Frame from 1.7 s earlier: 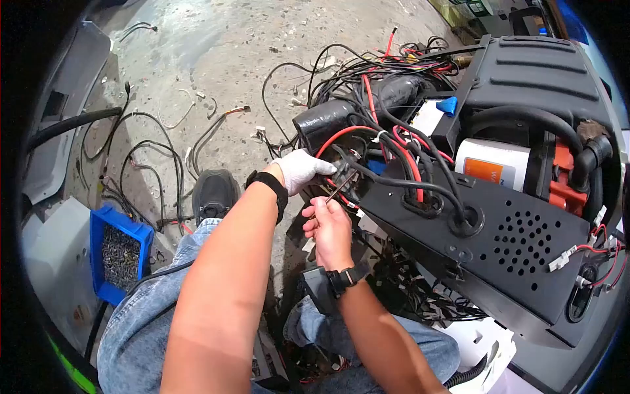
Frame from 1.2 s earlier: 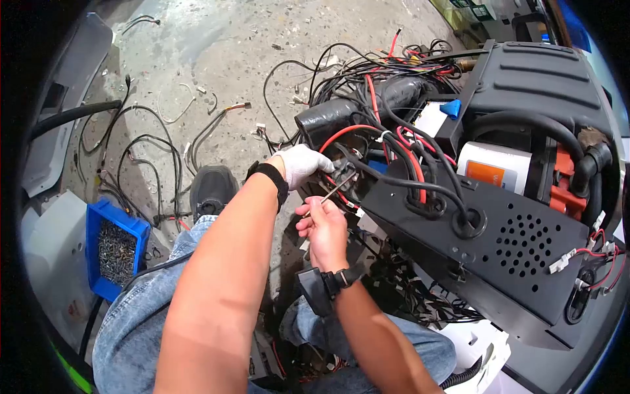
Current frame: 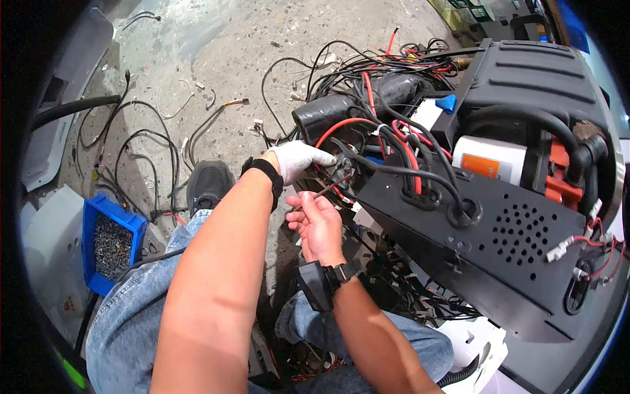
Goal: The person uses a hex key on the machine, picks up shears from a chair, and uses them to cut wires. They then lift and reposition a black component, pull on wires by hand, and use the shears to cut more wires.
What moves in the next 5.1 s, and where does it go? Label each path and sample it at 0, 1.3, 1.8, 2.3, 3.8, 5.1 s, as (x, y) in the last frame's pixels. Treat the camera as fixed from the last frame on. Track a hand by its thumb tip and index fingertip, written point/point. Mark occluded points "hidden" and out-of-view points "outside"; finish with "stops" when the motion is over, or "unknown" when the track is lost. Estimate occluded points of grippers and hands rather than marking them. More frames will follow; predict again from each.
L-shaped metal hex key: (325, 191) (365, 284) (372, 289) (357, 277) (348, 265) (324, 254)
black component with red and black wires: (340, 164) hidden (313, 168) (331, 166) (328, 142) (348, 147)
left hand: (331, 158)/(332, 162) (385, 223)/(375, 200) (301, 192)/(316, 159) (348, 198)/(336, 164) (323, 165)/(329, 131) (295, 179)/(322, 131)
right hand: (309, 192)/(299, 195) (354, 288)/(345, 291) (357, 301)/(351, 305) (343, 291)/(338, 294) (333, 282)/(328, 285) (309, 275)/(305, 278)

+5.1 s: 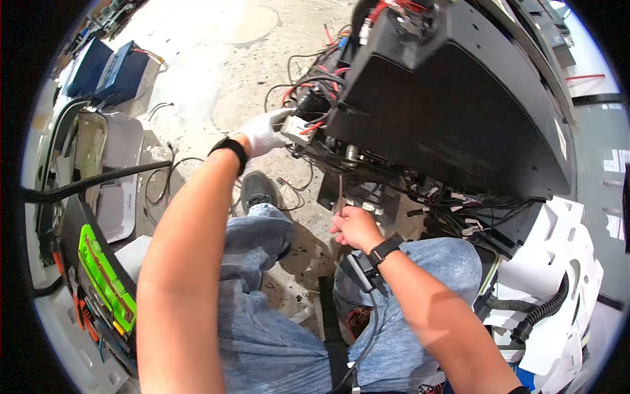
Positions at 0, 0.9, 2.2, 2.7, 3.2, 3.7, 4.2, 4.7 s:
L-shaped metal hex key: (341, 197) (349, 202) (347, 201) (350, 198) (344, 193) (347, 188) (342, 186) (304, 212)
black component with red and black wires: (309, 110) (298, 119) (308, 110) (309, 110) (309, 109) (302, 110) (297, 108) (301, 104)
left hand: (283, 143)/(291, 111) (311, 133)/(303, 123) (300, 124)/(299, 117) (302, 130)/(305, 120) (301, 103)/(300, 113) (286, 110)/(281, 113) (285, 111)/(280, 115) (274, 104)/(259, 108)
right hand: (334, 218)/(333, 223) (345, 223)/(346, 227) (340, 222)/(341, 227) (346, 219)/(347, 224) (337, 214)/(336, 219) (340, 211)/(339, 215) (337, 209)/(335, 212) (319, 215)/(314, 216)

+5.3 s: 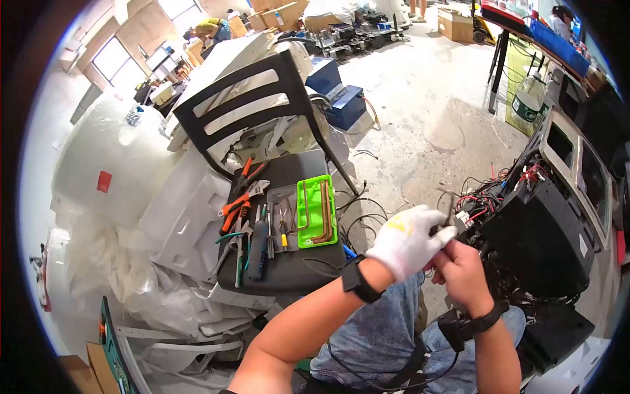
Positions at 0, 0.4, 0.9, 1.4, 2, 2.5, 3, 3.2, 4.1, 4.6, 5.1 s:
L-shaped metal hex key: (449, 217) (387, 234) (326, 248) (284, 257) (279, 257) (279, 257) (279, 257) (279, 257) (279, 257) hidden hidden
green-handled metal shears: (241, 256) (241, 256) (241, 256) (241, 256) (241, 256) (241, 256) (230, 252) (230, 253) (213, 277) (315, 283) (488, 268)
left hand: (449, 231)/(439, 224) (304, 265)/(295, 265) (279, 251)/(272, 253) (287, 237)/(278, 238) (280, 238)/(272, 242) (229, 258)/(225, 262) (244, 258)/(234, 261) (241, 261)/(232, 263) (215, 290)/(206, 285) (262, 288)/(260, 296) (473, 271)/(459, 281)
right hand: (435, 254)/(429, 255) (411, 277)/(409, 267) (417, 284)/(415, 277) (425, 290)/(423, 284) (420, 292)/(417, 286) (431, 283)/(427, 279) (433, 289)/(429, 285) (435, 291)/(431, 287) (435, 292)/(431, 288) (423, 303)/(424, 286) (465, 278)/(457, 263)

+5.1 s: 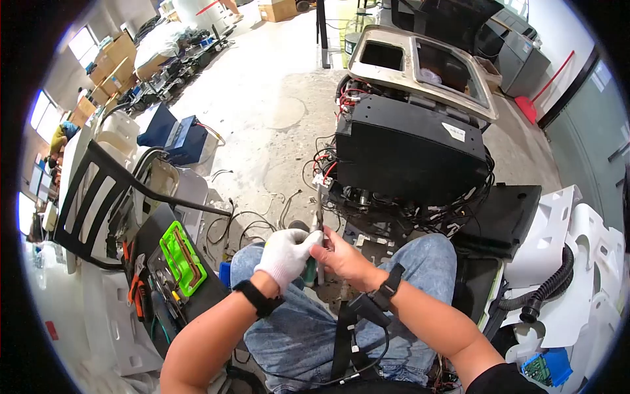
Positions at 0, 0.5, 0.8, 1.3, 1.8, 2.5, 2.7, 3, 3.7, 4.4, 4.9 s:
green-handled metal shears: (318, 229) (339, 219) (330, 211) (321, 200) (323, 202) (322, 208) (334, 209) (339, 200) stops
left hand: (320, 235)/(316, 250) (332, 207)/(321, 216) (334, 211)/(336, 220) (316, 196)/(320, 193) (332, 223)/(330, 190) (307, 217)/(304, 202) (295, 185)/(295, 175) (311, 184)/(308, 176) (323, 173)/(312, 179) (321, 177)/(317, 183) (320, 176)/(317, 181)
right hand: (309, 249)/(309, 233) (343, 252)/(330, 236) (351, 254)/(320, 226) (339, 244)/(328, 232) (334, 257)/(340, 246) (341, 250)/(348, 214) (351, 241)/(357, 213) (355, 228)/(361, 201) (359, 211)/(358, 189) (359, 215)/(358, 194) (360, 213)/(360, 196)

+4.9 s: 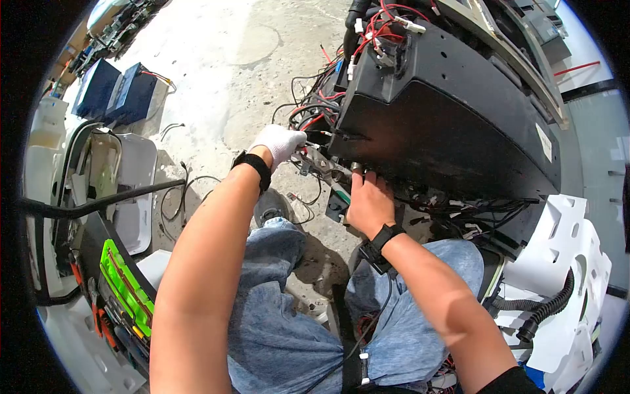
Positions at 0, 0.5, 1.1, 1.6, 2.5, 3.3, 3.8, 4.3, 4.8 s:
green-handled metal shears: (332, 175) (338, 174) (341, 188) (327, 201) (332, 214) (345, 192) (343, 180) (343, 178) (350, 183)
left hand: (301, 140)/(295, 146) (309, 140)/(295, 147) (310, 146)/(296, 150) (314, 207)/(319, 202) (336, 222)/(334, 218) (324, 158)/(308, 158) (317, 153)/(307, 157) (318, 152)/(311, 159) (310, 139)/(299, 139)
right hand: (359, 199)/(359, 175) (370, 199)/(367, 175) (370, 230)/(370, 191) (344, 249)/(312, 220) (336, 250)/(368, 206) (360, 223)/(375, 189) (365, 198)/(368, 170) (367, 195)/(367, 179) (377, 205)/(381, 178)

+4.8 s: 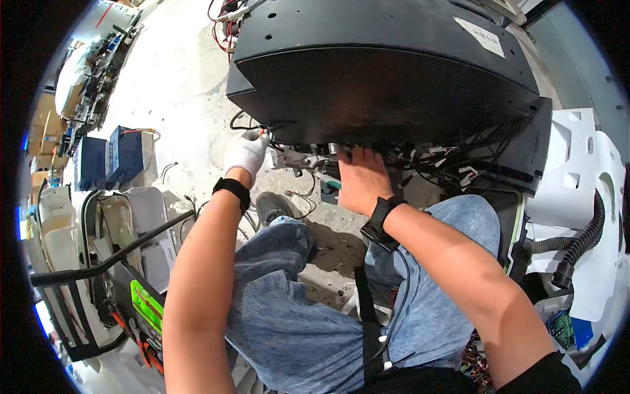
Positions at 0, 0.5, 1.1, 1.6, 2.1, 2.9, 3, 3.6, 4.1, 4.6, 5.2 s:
green-handled metal shears: (315, 165) (320, 163) (314, 164) (304, 163) (302, 162) (312, 161) (312, 161) (315, 165) (329, 188) (342, 193) (349, 194)
black component with red and black wires: (266, 135) (268, 137) (266, 135) (268, 135) (269, 133) (272, 134) (272, 134) (272, 130) (270, 139) (278, 136) (279, 132)
left hand: (268, 138)/(262, 141) (278, 140)/(270, 138) (265, 135)/(260, 139) (273, 140)/(268, 140) (282, 142)/(277, 143) (282, 143)/(280, 147) (284, 142)/(282, 148) (278, 133)/(273, 141) (270, 146)/(264, 141) (314, 149)/(292, 137) (265, 127)/(260, 118)
right hand: (349, 179)/(345, 151) (351, 181)/(350, 148) (345, 186)/(344, 150) (337, 181)/(336, 148) (327, 175)/(328, 145) (339, 173)/(339, 151) (338, 173)/(338, 151) (339, 183)/(343, 171) (345, 219)/(352, 183) (354, 223)/(358, 186) (362, 224)/(367, 190)

